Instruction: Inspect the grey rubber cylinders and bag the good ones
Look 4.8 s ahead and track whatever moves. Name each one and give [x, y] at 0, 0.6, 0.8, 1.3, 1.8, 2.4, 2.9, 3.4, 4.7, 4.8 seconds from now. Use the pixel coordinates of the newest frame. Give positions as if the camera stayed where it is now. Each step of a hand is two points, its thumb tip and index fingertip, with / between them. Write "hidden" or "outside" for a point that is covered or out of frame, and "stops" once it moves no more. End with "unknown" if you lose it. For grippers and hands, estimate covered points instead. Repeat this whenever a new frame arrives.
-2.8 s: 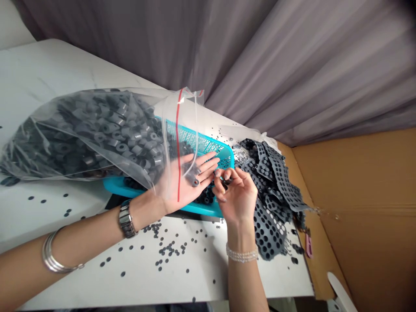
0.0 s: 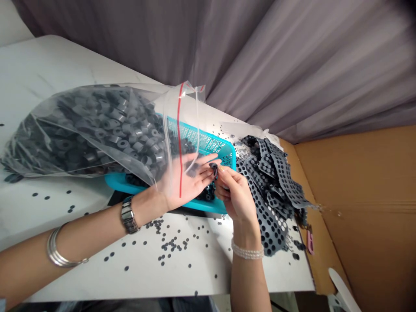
left hand: [200, 154]/[215, 152] [208, 162]/[217, 157] [206, 159]/[215, 156] [203, 158]/[214, 154] [206, 159]/[218, 158] [200, 153]/[215, 152] [200, 151]/[216, 148] [203, 157]/[217, 155] [201, 152]/[217, 149] [201, 153]/[218, 150]
right hand: [220, 167]/[218, 177] [242, 165]/[235, 177] [231, 164]/[225, 169] [223, 167]/[220, 172] [238, 165]/[236, 177] [204, 174]/[205, 174] [202, 177]/[203, 174] [233, 174]/[227, 170] [207, 178]/[206, 168] [208, 178]/[209, 164]

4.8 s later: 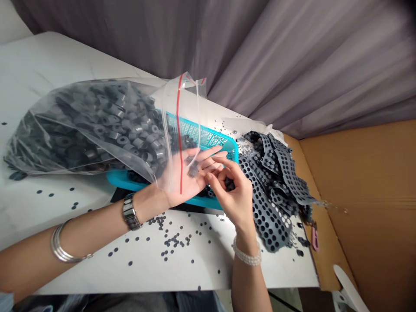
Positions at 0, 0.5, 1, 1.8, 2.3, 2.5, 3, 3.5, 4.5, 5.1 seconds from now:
small bunch of grey rubber cylinders: [193, 168] [200, 173] [198, 178] [197, 173] [195, 172] [196, 172] [195, 173] [195, 173] [194, 177] [195, 179]
left hand: [202, 149]/[220, 145] [211, 157]/[222, 153] [207, 155]/[220, 150] [205, 154]/[218, 152] [200, 150]/[217, 147] [200, 149]/[216, 147] [197, 157]/[209, 146] [197, 155]/[209, 146] [215, 167]/[220, 150] [216, 162]/[222, 159]
right hand: [210, 174]/[211, 160] [206, 171]/[205, 170] [229, 164]/[231, 171] [243, 122]/[240, 113] [230, 147]/[224, 139] [227, 158]/[223, 160] [207, 103]/[193, 103] [208, 128]/[175, 109] [233, 165]/[231, 155] [221, 168]/[221, 160]

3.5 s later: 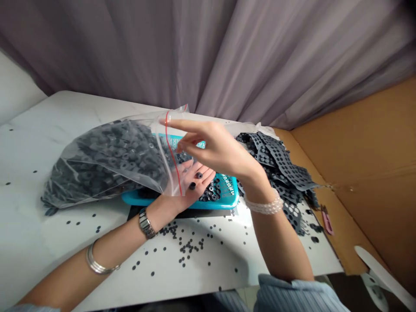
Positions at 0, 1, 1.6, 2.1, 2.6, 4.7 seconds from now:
left hand: [194, 165]/[203, 155] [211, 172]/[213, 157] [211, 168]/[215, 164] [206, 164]/[215, 159] [201, 162]/[214, 157] [204, 164]/[206, 163]
right hand: [192, 144]/[165, 136] [225, 167]/[221, 159] [215, 172]/[213, 166] [233, 162]/[232, 158] [211, 174]/[207, 169] [237, 131]/[225, 118]

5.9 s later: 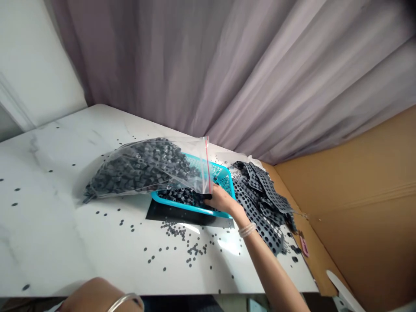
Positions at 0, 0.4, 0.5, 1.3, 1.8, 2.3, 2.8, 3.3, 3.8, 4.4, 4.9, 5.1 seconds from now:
large handful of grey rubber cylinders: hidden hidden hidden [224, 175] [210, 189] stops
right hand: [206, 200]/[199, 190] [207, 189]/[203, 182] [201, 193]/[199, 181] [221, 176]/[219, 171] [220, 190]/[215, 177] [229, 187]/[228, 181] [232, 189]/[230, 178] [232, 187]/[231, 176] [225, 187]/[223, 185] [231, 183]/[229, 183] [243, 185]/[239, 185] [240, 183]/[237, 188]

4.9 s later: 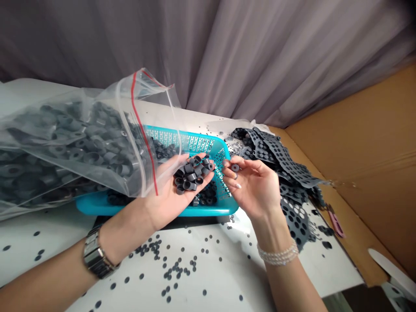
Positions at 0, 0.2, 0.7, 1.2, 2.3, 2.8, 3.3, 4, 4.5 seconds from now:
left hand: [190, 157]/[191, 151] [192, 157]/[196, 151] [195, 159]/[197, 152] [196, 159]/[200, 152] [191, 158]/[195, 148] [187, 157]/[198, 150] [186, 157]/[198, 152] [188, 156]/[199, 150] [188, 158]/[195, 151]
right hand: [243, 160]/[236, 162] [237, 157]/[233, 167] [213, 168]/[212, 165] [225, 158]/[227, 166] [214, 166]/[213, 166] [222, 165]/[219, 159] [240, 159]/[235, 165] [209, 170]/[206, 168] [212, 169]/[212, 162]

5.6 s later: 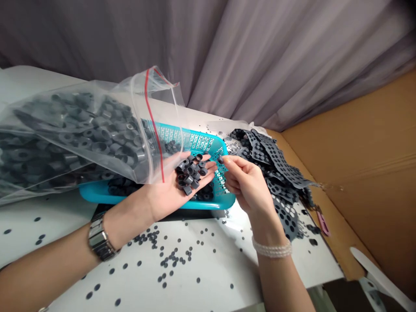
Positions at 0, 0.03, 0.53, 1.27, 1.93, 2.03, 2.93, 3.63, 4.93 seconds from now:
left hand: [192, 155]/[204, 152] [192, 154]/[204, 153] [194, 154]/[204, 149] [191, 153]/[193, 150] [192, 156]/[196, 153] [191, 157]/[196, 154] [190, 155]/[192, 151] [192, 157]/[197, 153] [187, 154]/[197, 146]
right hand: [224, 158]/[222, 163] [227, 158]/[227, 165] [240, 154]/[240, 155] [219, 124]/[203, 122] [205, 164]/[199, 157] [206, 164]/[201, 158] [231, 165]/[226, 148] [208, 163]/[205, 164] [211, 166]/[206, 167]

